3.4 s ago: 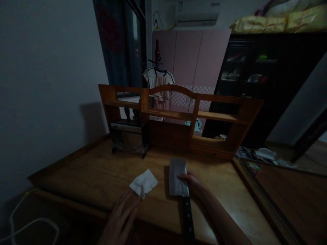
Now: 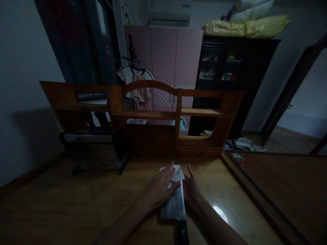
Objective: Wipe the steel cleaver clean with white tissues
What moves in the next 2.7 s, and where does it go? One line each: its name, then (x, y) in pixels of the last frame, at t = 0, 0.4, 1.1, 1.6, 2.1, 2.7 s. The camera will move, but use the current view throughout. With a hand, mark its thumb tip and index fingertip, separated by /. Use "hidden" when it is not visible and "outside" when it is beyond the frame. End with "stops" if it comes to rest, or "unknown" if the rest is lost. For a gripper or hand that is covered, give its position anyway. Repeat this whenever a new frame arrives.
white tissue: (174, 174) (179, 179) (176, 176) (175, 176) (167, 174) (175, 189)
left hand: (178, 186)/(178, 169) (180, 189)/(183, 173) (177, 185)/(182, 174) (179, 184)/(182, 174) (173, 176)/(176, 170) (179, 182)/(184, 186)
right hand: (186, 165)/(175, 169) (185, 165)/(176, 171) (183, 166)/(177, 171) (183, 167)/(178, 173) (184, 166)/(176, 172) (184, 166)/(181, 176)

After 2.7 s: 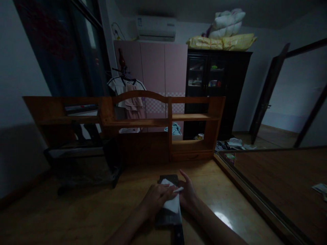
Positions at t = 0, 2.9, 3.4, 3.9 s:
white tissue: (171, 196) (170, 201) (170, 201) (167, 188)

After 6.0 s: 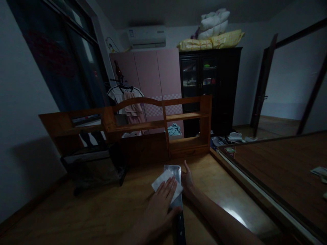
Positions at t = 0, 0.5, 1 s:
left hand: (179, 209)/(178, 183) (176, 198)/(176, 179) (179, 201)/(182, 185)

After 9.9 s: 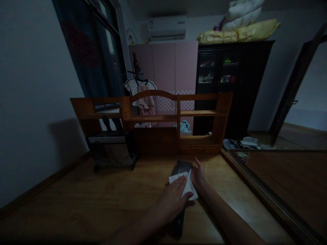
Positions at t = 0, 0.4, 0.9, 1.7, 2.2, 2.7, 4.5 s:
white tissue: (184, 186) (175, 190) (174, 185) (170, 199) (184, 205) (179, 193) (164, 204)
left hand: (191, 195)/(189, 179) (182, 204)/(185, 187) (176, 196)/(181, 182) (173, 205)/(179, 194) (189, 226)/(198, 212) (186, 205)/(192, 192) (165, 194)/(168, 190)

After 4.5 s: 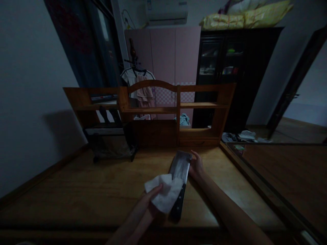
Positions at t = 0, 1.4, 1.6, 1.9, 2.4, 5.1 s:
white tissue: (164, 192) (184, 190) (183, 199) (181, 215) (180, 210) (188, 203)
left hand: (165, 183)/(167, 180) (180, 206)/(194, 191) (178, 216)/(191, 197) (175, 227)/(187, 211) (179, 224)/(188, 206) (184, 217)/(191, 202)

